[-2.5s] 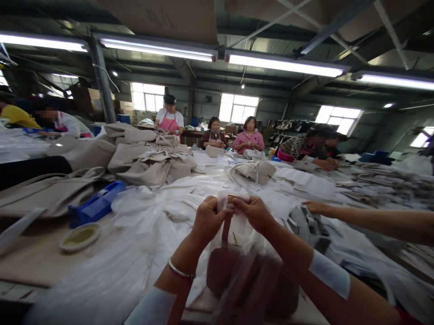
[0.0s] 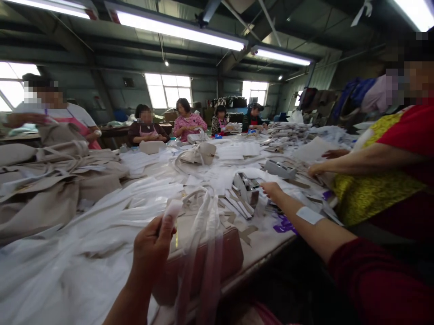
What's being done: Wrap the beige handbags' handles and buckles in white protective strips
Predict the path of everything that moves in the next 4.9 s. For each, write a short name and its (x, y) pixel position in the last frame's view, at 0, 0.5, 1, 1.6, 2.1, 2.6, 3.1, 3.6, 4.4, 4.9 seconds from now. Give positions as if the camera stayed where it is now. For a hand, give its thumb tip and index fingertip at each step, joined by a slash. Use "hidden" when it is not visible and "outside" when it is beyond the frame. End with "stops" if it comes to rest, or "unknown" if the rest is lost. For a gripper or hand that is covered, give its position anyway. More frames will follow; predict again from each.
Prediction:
beige handbag: (198, 246) (205, 241) (199, 244) (194, 250) (192, 252) (187, 271) (180, 268) (180, 272) (185, 269) (186, 264)
white foam wrapping sheet: (173, 210) (174, 210) (175, 213) (189, 220) (188, 219) (172, 217) (154, 225) (154, 227) (168, 223) (169, 221)
left hand: (173, 219)/(174, 229) (176, 215)/(174, 228) (175, 220)/(176, 226) (187, 228)/(188, 231) (184, 228)/(184, 225) (169, 223)/(175, 230) (155, 220)/(163, 227) (151, 226)/(166, 226) (167, 237)/(172, 248) (164, 245)/(173, 244)

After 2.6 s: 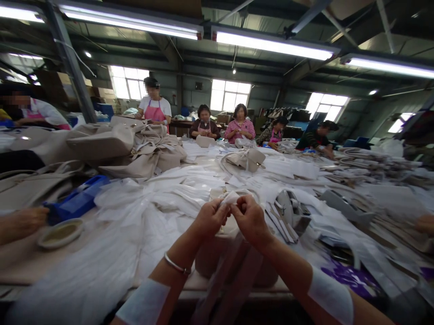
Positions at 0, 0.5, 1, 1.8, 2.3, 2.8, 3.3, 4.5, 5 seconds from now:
beige handbag: (234, 248) (234, 242) (234, 245) (235, 246) (235, 242) (243, 238) (247, 237) (235, 245) (234, 248)
white foam wrapping sheet: (230, 200) (219, 199) (218, 201) (227, 203) (227, 203) (228, 202) (229, 200) (235, 206) (232, 207)
left hand: (230, 203)/(231, 212) (222, 196)/(223, 204) (219, 199)/(226, 205) (223, 214)/(224, 225) (222, 219)/(226, 222) (223, 213)/(220, 224) (225, 213)/(221, 222) (225, 221)/(228, 220) (223, 218)/(225, 223)
right hand: (232, 204)/(238, 205) (234, 197)/(234, 204) (226, 199)/(225, 206) (227, 205)/(227, 206) (219, 208)/(222, 212) (292, 196)/(292, 197) (307, 204)/(307, 206) (227, 214)/(231, 224) (228, 218)/(225, 222)

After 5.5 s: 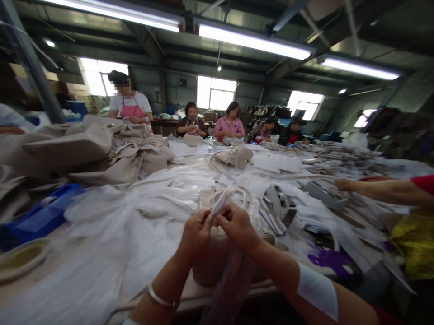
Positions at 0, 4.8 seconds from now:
beige handbag: (71, 147) (127, 69)
left hand: (213, 217)/(216, 216) (94, 88)/(88, 92)

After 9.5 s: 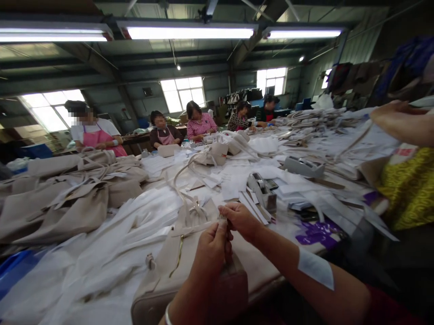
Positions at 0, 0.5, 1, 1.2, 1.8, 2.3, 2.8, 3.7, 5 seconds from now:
beige handbag: (190, 275) (190, 236) (188, 246) (193, 263) (194, 275) (189, 280) (188, 278) (186, 281) (189, 266)
white foam wrapping sheet: hidden (228, 191) (225, 193) (229, 215) (227, 212) (229, 214) (225, 212) (226, 217) (230, 215)
left hand: (228, 222)/(232, 234) (219, 217)/(225, 225) (222, 212)/(224, 210) (225, 211)/(229, 205) (226, 210)/(212, 195) (223, 212)/(224, 203) (223, 209)/(229, 218) (224, 214)/(230, 226) (231, 217)/(230, 230)
right hand: (218, 206)/(225, 221) (230, 189)/(235, 184) (226, 189)/(223, 188) (225, 215)/(220, 213) (230, 204)/(222, 204) (226, 205)/(223, 205) (232, 212)/(232, 223) (228, 215)/(228, 219) (272, 188)/(273, 192)

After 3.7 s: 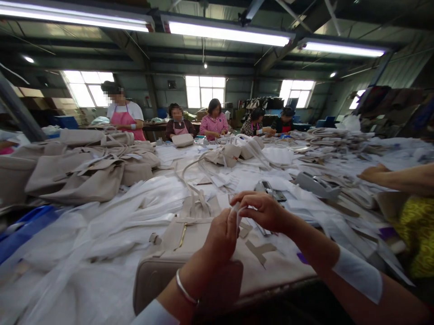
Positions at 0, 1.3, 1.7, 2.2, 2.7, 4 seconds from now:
beige handbag: (190, 264) (193, 252) (190, 257) (186, 262) stops
white foam wrapping sheet: (235, 215) (238, 214) (238, 217) (248, 218) (251, 226) (243, 213)
left hand: (234, 211)/(237, 225) (239, 216)/(236, 228) (239, 219)/(237, 229) (244, 224)/(243, 229) (243, 229)/(249, 215) (238, 216)/(245, 216)
right hand: (239, 213)/(238, 217) (281, 198)/(282, 203) (278, 209)/(280, 215) (257, 214)/(259, 224) (250, 221)/(256, 233) (244, 207)/(246, 215)

